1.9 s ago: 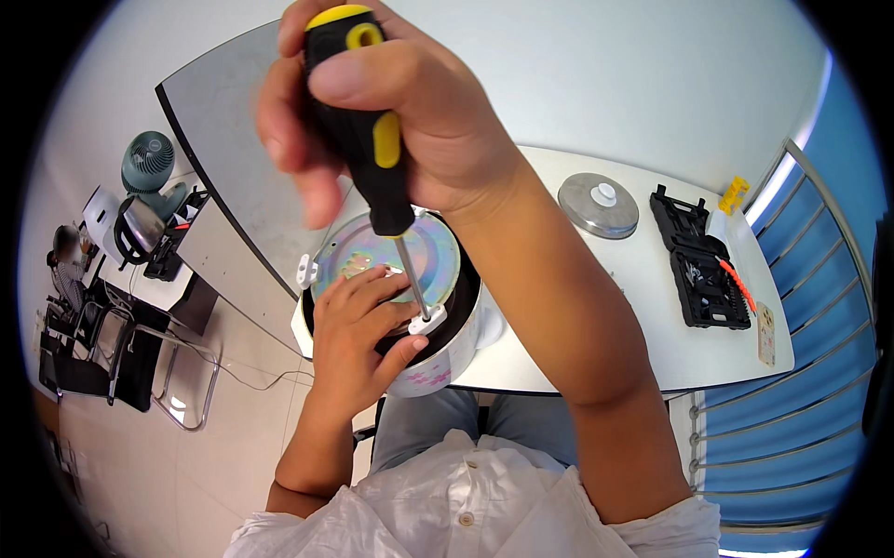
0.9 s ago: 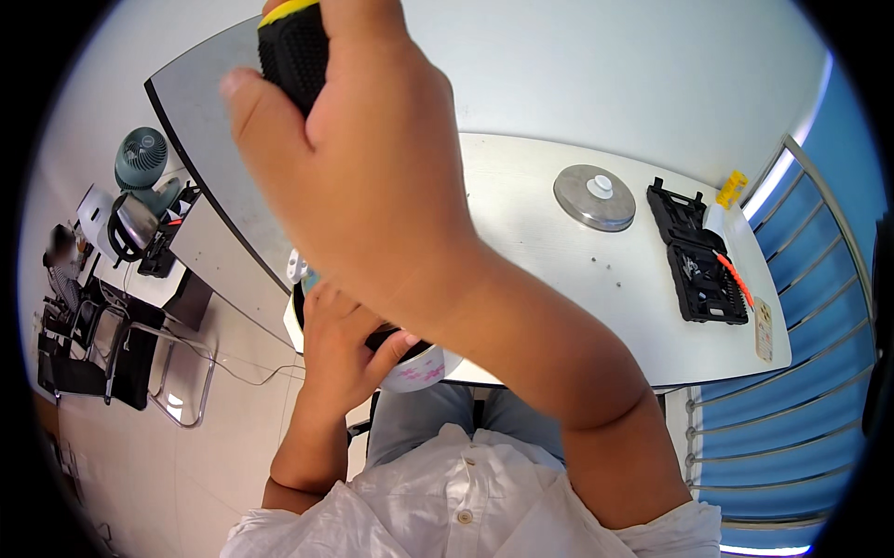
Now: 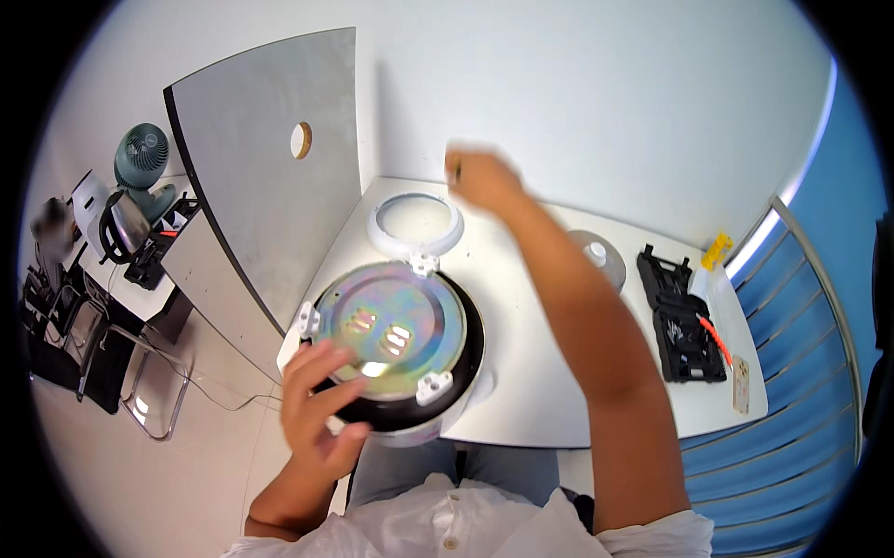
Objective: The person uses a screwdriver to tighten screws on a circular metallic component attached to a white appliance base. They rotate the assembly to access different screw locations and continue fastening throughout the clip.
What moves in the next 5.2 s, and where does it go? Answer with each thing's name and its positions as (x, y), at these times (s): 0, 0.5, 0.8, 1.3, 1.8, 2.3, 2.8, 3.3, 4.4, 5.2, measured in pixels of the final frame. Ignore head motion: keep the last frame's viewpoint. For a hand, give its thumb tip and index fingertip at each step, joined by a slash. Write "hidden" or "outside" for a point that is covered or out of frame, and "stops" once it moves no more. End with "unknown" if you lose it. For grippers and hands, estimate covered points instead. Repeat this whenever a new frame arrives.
black and yellow screwdriver: (457, 170) (501, 170) (534, 171) (562, 239) (589, 320) (609, 402) (609, 400) (610, 396) (616, 370) (613, 359)
white rice cooker with metal base plate: (395, 345) (414, 327) (451, 324) (466, 322) (466, 322) (498, 345) (498, 346) (495, 348) (502, 346) (495, 344)
white plastic ring: (415, 225) (435, 212) (469, 139) (472, 299) (478, 307) (501, 351) (500, 352) (500, 354) (504, 354) (493, 350)
left hand: (366, 425)/(352, 376) (395, 434)/(338, 356) (446, 442)/(405, 381) (349, 280)/(361, 236) (389, 304)/(420, 270) (432, 427)/(416, 343) (420, 385)/(423, 287) (436, 446)/(426, 312) (479, 462)/(458, 385) (487, 462)/(466, 410)
right hand: (461, 179)/(449, 170) (446, 248)/(436, 237) (517, 193)/(504, 165) (545, 377)/(519, 350) (530, 400)/(530, 348) (565, 435)/(585, 360) (578, 429)/(598, 336) (582, 437)/(595, 332) (604, 391)/(606, 309) (605, 387)/(602, 307)

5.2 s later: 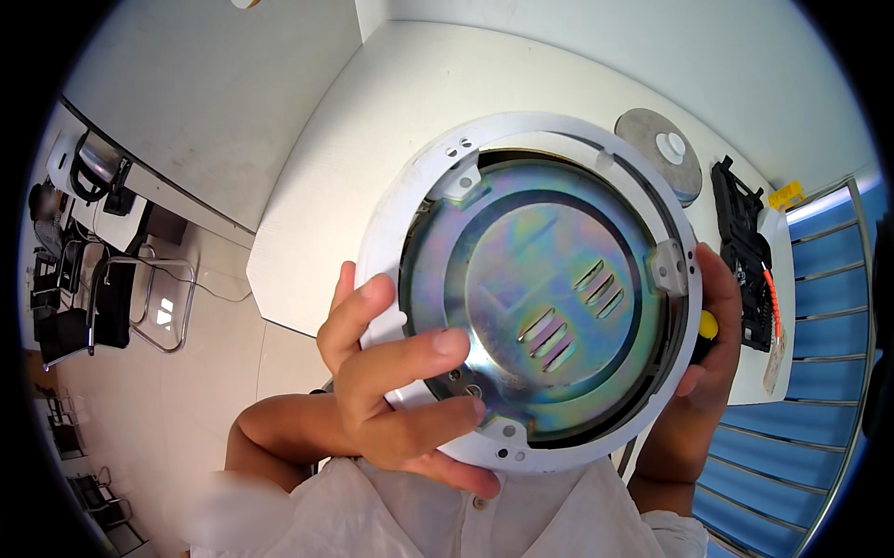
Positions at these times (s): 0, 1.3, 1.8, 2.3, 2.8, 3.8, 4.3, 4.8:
black and yellow screwdriver: (703, 342) (698, 340) (694, 340) (696, 335) (768, 271) (777, 478) hidden outside
small screw: hidden hidden hidden hidden (688, 286) hidden hidden outside
left hand: (494, 494)/(473, 406) (468, 491)/(442, 408) (463, 487)/(435, 399) (480, 472)/(457, 408) (473, 457)/(434, 404) (593, 539)/(596, 473) unknown
right hand: (688, 401)/(692, 240) (671, 406)/(678, 236) (663, 409)/(665, 232) (667, 386)/(663, 226) (738, 263)/(738, 246) (691, 475)/(730, 473) outside (533, 526)/(560, 555)

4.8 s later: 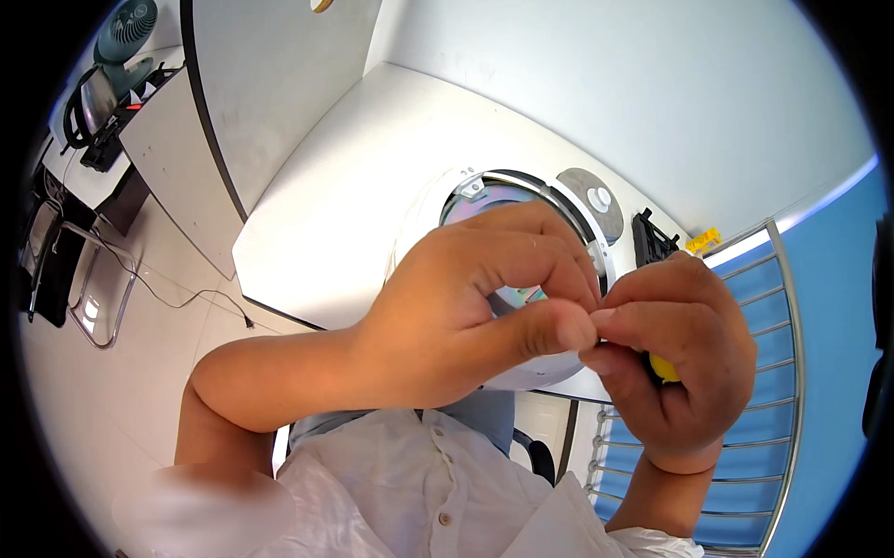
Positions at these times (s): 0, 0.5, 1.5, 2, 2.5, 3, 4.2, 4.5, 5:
black and yellow screwdriver: (662, 368) (564, 360) (805, 351) (737, 287) (732, 275) (712, 229) (722, 265) (719, 253) (729, 240)
small screw: (596, 335) (511, 355) (512, 358) (517, 358) (517, 358) (509, 357) stops
left hand: (591, 345)/(560, 324) (485, 382)/(491, 346) (500, 387)/(483, 341) (492, 383)/(486, 347) (490, 382)/(487, 347) (485, 371)/(493, 356) (492, 383)/(493, 348) (494, 382)/(495, 338) (494, 390)/(487, 303)
right hand: (566, 345)/(597, 316) (520, 365)/(526, 353) unknown

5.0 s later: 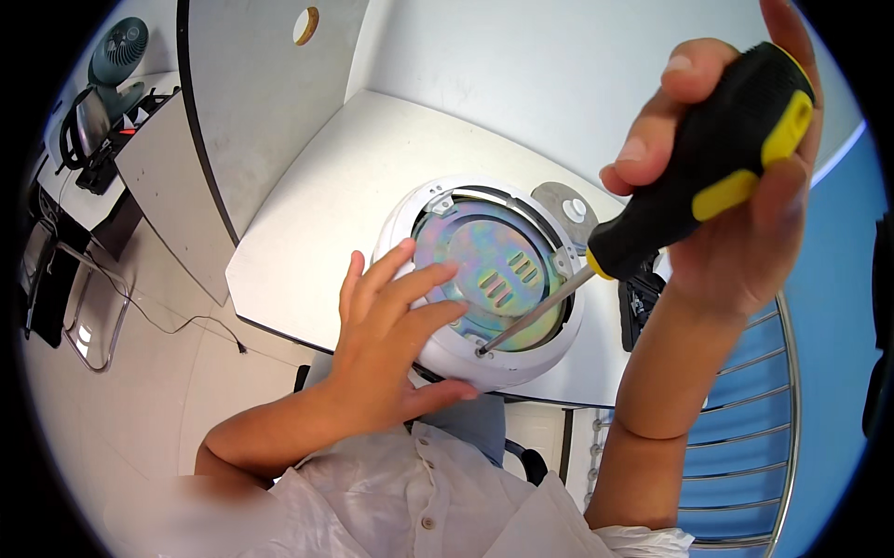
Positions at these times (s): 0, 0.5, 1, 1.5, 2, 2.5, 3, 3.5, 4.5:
black and yellow screwdriver: (650, 223) (668, 221) (690, 239) (684, 244) (644, 229) (660, 225) (659, 233) (660, 234) (655, 247)
small screw: (479, 352) (472, 351) (438, 363) hidden hidden hidden hidden hidden hidden
left hand: (470, 392)/(456, 310) (457, 390)/(435, 300) (466, 375)/(451, 346) (372, 158)/(375, 156) (377, 208)/(385, 203) (379, 204)/(381, 201) (373, 205)/(373, 200) stops
right hand: (824, 192)/outside (800, 169)/(749, 58) (813, 225)/(787, 127) (728, 217)/(750, 206) (692, 197)/(697, 182) (667, 186)/(673, 171) (668, 188)/(672, 173) (670, 188)/(675, 172) (675, 189)/(675, 173)

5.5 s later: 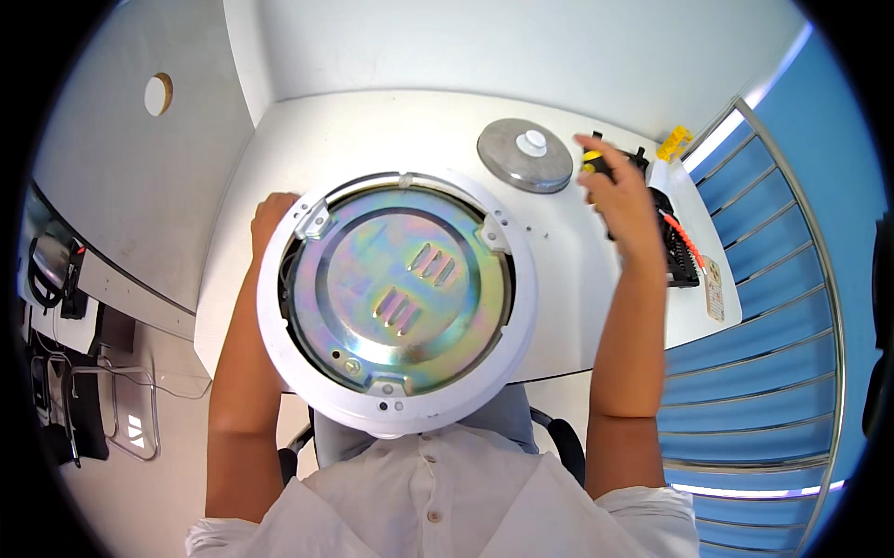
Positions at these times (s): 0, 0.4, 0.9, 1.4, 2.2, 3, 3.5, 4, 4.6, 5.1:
black and yellow screwdriver: (595, 170) (528, 202) (534, 200) (820, 226) (758, 261) (748, 263) (767, 262) (574, 298) (440, 374) (482, 254)
white plastic ring: (397, 296) (397, 296) (397, 296) (397, 296) (403, 234) (298, 163) stops
left hand: (303, 213)/(299, 212) (298, 219)/(299, 214) (301, 214)/(301, 207) (269, 403)/(272, 303) (365, 430)/(323, 342) (311, 207)/(299, 183) (282, 226)/(277, 190) (395, 419)/(380, 394) (385, 418)/(384, 391) (348, 382)/(371, 348)
right hand: (584, 176)/(579, 139) (520, 205)/(523, 179) (526, 199)/(533, 171) unknown

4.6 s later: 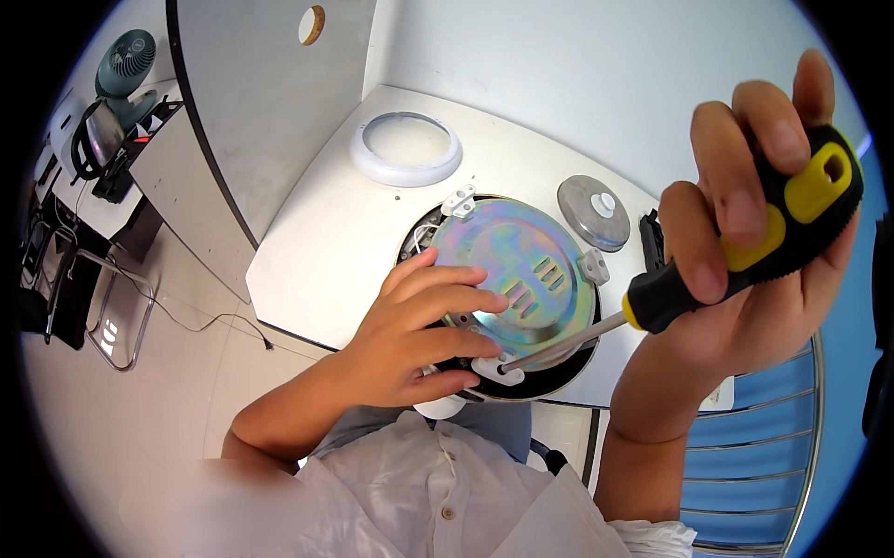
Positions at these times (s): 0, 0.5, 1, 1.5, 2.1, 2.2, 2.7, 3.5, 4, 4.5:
black and yellow screwdriver: (677, 286) (667, 256) (654, 260) (660, 242) (659, 299) (656, 296) (664, 306) (679, 263) stops
left hand: (470, 382)/(485, 356) (496, 330)/(512, 311) (479, 373)/(484, 350) stops
right hand: (847, 219)/(795, 64) (833, 158)/(768, 63) (795, 150)/(769, 62) (815, 144)/(743, 47) (857, 263)/(791, 39) (858, 232)/(794, 43) (843, 269)/(816, 81) (848, 263)/(755, 62) (832, 232)/(721, 48) (836, 270)/(706, 50)

